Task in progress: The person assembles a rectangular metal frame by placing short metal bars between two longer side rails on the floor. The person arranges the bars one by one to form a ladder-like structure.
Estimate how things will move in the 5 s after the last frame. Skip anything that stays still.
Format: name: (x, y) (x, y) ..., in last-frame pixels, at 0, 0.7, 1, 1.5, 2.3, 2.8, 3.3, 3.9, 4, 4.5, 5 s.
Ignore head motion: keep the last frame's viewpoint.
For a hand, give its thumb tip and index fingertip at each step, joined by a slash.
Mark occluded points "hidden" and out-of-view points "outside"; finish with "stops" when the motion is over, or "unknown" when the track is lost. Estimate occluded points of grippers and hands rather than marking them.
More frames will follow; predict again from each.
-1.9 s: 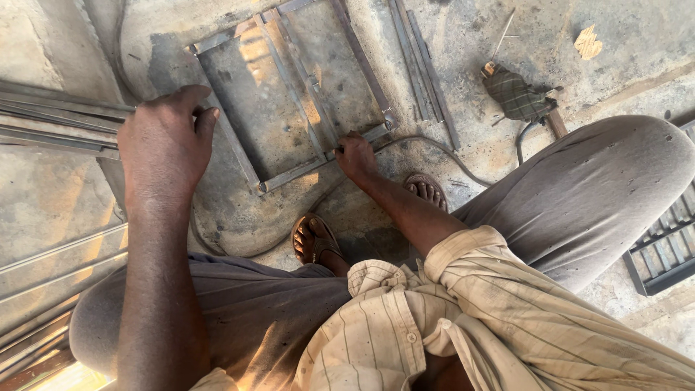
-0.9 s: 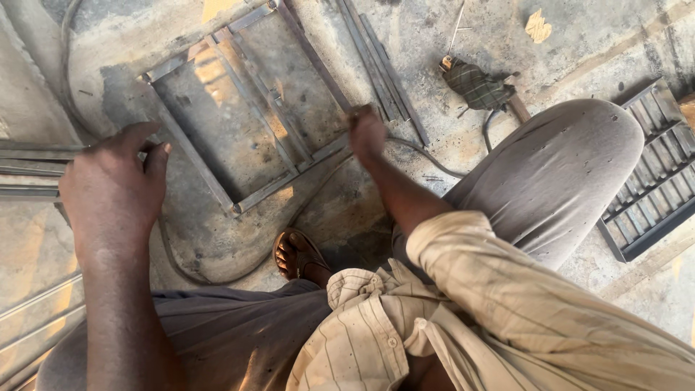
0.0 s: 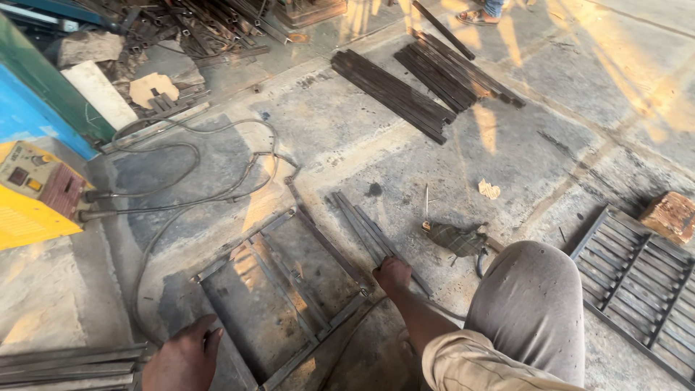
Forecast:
short flat metal bar: (359, 232) (328, 229) (309, 262) (299, 262) (301, 266) (300, 267) (302, 271) stops
left hand: (220, 335)/(213, 320) (227, 326)/(219, 321) (229, 331)/(220, 319) (225, 338)/(215, 324) (225, 338)/(215, 324) (225, 338)/(215, 326) (223, 344)/(211, 330) (220, 344)/(208, 331) stops
right hand: (374, 268)/(383, 263) (341, 252)/(348, 265) (322, 278)/(332, 281) (317, 297)/(327, 296) (331, 316)/(336, 308) (330, 315)/(334, 309) (335, 322)/(338, 314) (335, 331)/(338, 312) (333, 328)/(339, 313) (335, 325)/(337, 317) (340, 314)/(346, 303)

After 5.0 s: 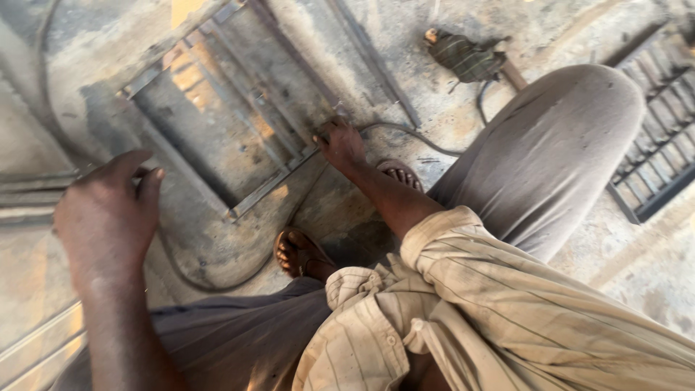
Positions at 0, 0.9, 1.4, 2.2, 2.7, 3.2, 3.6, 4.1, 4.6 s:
short flat metal bar: (383, 67) (370, 43) (320, 25) (277, 62) (275, 67) (276, 66) (278, 69) stops
left hand: (162, 170)/(142, 158) (177, 168)/(160, 152) (179, 166)/(162, 152) (176, 174)/(156, 156) (177, 175)/(159, 157) stops
right hand: (316, 137)/(323, 125) (387, 80)/(394, 77) (320, 61)/(330, 49) (302, 98)/(303, 84) (301, 103)/(303, 89) (301, 102)/(303, 89) (302, 96)/(307, 88) (338, 87)/(332, 95) (322, 127)/(325, 124)

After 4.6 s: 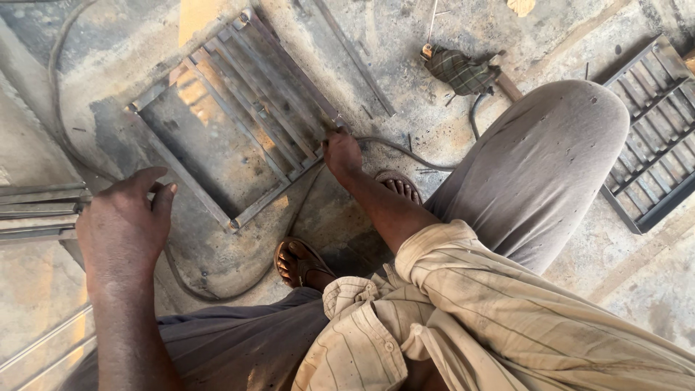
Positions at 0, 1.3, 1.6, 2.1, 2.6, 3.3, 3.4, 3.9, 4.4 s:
right hand: (321, 140)/(325, 137) (327, 148)/(328, 143) (331, 145)/(328, 143) (309, 157)/(318, 145) (303, 151)/(312, 149) (305, 151)/(310, 151) (306, 151)/(310, 150) (308, 150)/(312, 149) (312, 158)/(318, 151)

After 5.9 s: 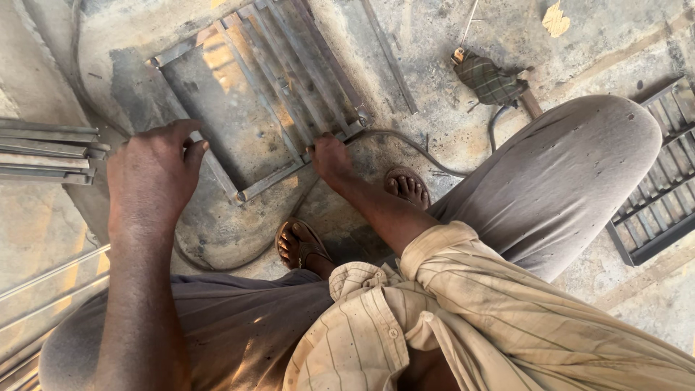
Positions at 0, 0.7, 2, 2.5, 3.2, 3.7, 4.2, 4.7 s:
short flat metal bar: (390, 54) (390, 54) (390, 54) (390, 54) (390, 54) (390, 54) (379, 31) (374, 26)
left hand: (206, 147)/(194, 130) (208, 146)/(196, 129) (208, 149)/(194, 130) (206, 150)/(193, 129) (205, 147)/(191, 128) (205, 146)/(190, 127) (206, 139)/(193, 130) (199, 124)/(188, 111)
right hand: (306, 148)/(317, 148) (307, 146)/(315, 144) (325, 141)/(329, 137) (325, 141)/(328, 139) (328, 149)/(330, 140) (331, 143)/(329, 133) (407, 87)/(409, 86) (364, 76)/(366, 75)

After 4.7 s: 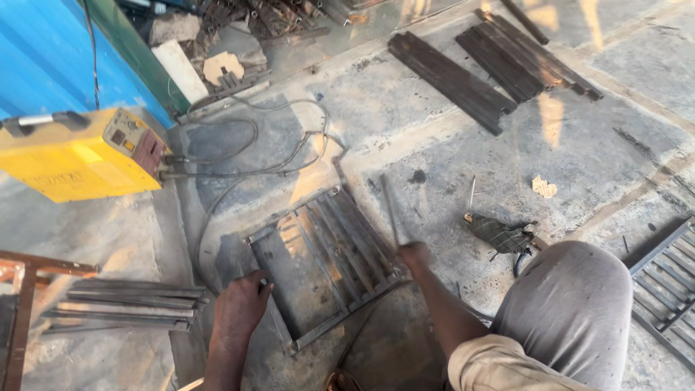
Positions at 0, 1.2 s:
short flat metal bar: (391, 215) (258, 268)
left hand: (271, 287)/(265, 278) (272, 263)/(282, 270)
right hand: (393, 245)/(396, 244) (347, 217)/(336, 211)

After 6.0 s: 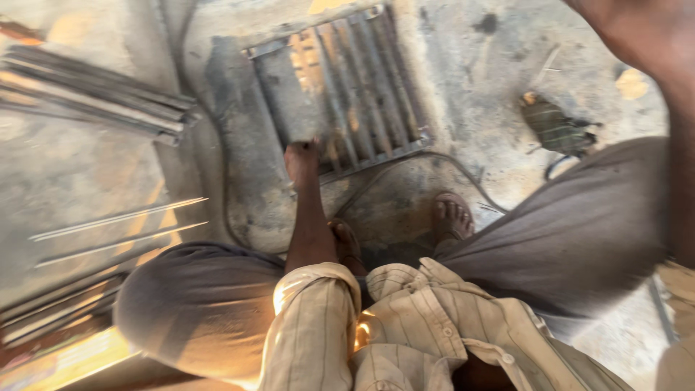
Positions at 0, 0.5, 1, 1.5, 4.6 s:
short flat metal bar: hidden hidden (61, 99) (56, 96) (294, 102)
left hand: (320, 128)/(316, 147) (144, 61)/(136, 72) (147, 91)/(98, 105) (119, 105)/(114, 116) (320, 151)/(312, 150)
right hand: (573, 14)/(581, 3) (511, 55)/(510, 32) (502, 54)/(503, 26) (497, 58)/(499, 32) (502, 47)/(509, 24)

